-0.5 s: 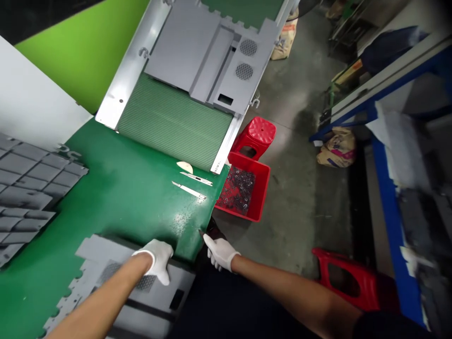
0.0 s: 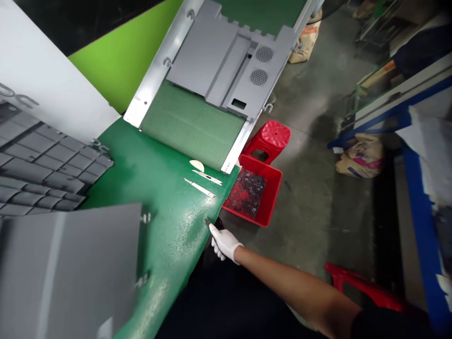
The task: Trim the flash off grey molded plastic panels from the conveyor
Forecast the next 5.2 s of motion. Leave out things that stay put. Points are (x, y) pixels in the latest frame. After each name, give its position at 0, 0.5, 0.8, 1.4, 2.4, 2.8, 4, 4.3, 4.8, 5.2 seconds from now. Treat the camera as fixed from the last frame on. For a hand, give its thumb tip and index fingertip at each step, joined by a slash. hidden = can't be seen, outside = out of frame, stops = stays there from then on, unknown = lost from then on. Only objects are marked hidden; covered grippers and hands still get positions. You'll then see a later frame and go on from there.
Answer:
grey molded plastic panel: (130, 285) (123, 295) (117, 302) (124, 298) (120, 303) (123, 302) (129, 290) (136, 306) (143, 294) (147, 292)
red and black side cutters: (210, 226) (206, 241) (187, 241) (186, 238) (184, 236) (185, 236) (206, 234) (194, 236) (165, 226) (162, 224)
right hand: (211, 224)/(214, 245) (204, 241)/(214, 250) (187, 244)/(201, 245) (182, 242)/(198, 243) (180, 242)/(196, 240) (180, 240)/(195, 242) (204, 234)/(210, 246) (190, 234)/(200, 247) (162, 229)/(180, 233) (155, 227)/(173, 233)

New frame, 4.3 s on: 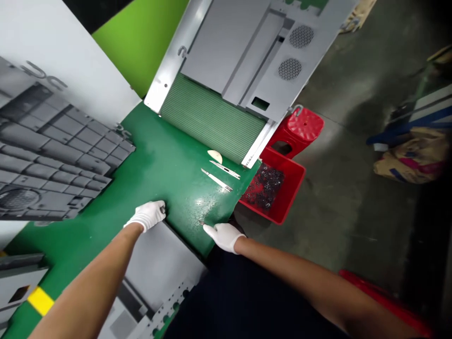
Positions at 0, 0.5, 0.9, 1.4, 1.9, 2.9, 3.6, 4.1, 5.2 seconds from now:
grey molded plastic panel: (152, 282) (158, 274) (162, 272) (162, 272) (161, 271) (160, 271) (160, 271) (157, 271) (158, 276)
red and black side cutters: (207, 227) (182, 213) (179, 211) (179, 209) (179, 210) (177, 210) (180, 212) (176, 211) (175, 209)
left hand: (165, 214)/(162, 214) (174, 199)/(173, 204) (173, 197)/(172, 204) (173, 197)/(172, 204) (174, 197)/(172, 204) (172, 198)/(169, 205) (171, 198)/(168, 205) (170, 198)/(165, 206) (173, 196)/(169, 202)
right hand: (204, 226)/(213, 238) (177, 217)/(193, 221) (170, 213)/(187, 220) (170, 212)/(187, 219) (170, 213)/(186, 219) (168, 213)/(185, 220) (173, 217)/(187, 222) (168, 215)/(183, 219) (169, 213)/(185, 219)

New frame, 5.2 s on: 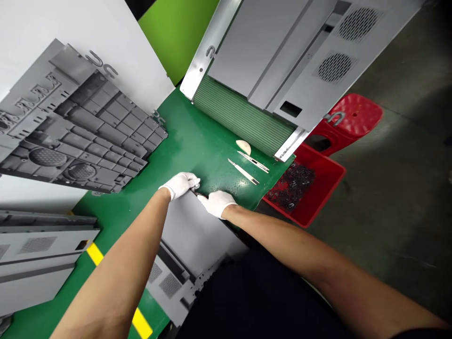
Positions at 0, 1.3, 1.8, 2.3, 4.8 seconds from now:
grey molded plastic panel: (187, 252) hidden (101, 278) outside outside
red and black side cutters: (201, 195) (219, 198) stops
slim silver trimming knife: (244, 172) (244, 172) (231, 166) (176, 218) outside
right hand: (198, 198)/(211, 205) (221, 207)/(231, 202) (230, 180)/(231, 178) (165, 242)/(185, 250) outside

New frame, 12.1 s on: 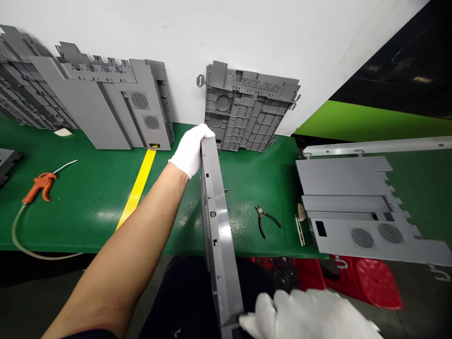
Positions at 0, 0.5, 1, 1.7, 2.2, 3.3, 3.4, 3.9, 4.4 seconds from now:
grey molded plastic panel: (218, 235) (216, 234) (214, 230) (211, 224) (213, 223) stops
slim silver trimming knife: hidden (237, 228) (216, 146) (212, 145) (213, 145) (214, 147) stops

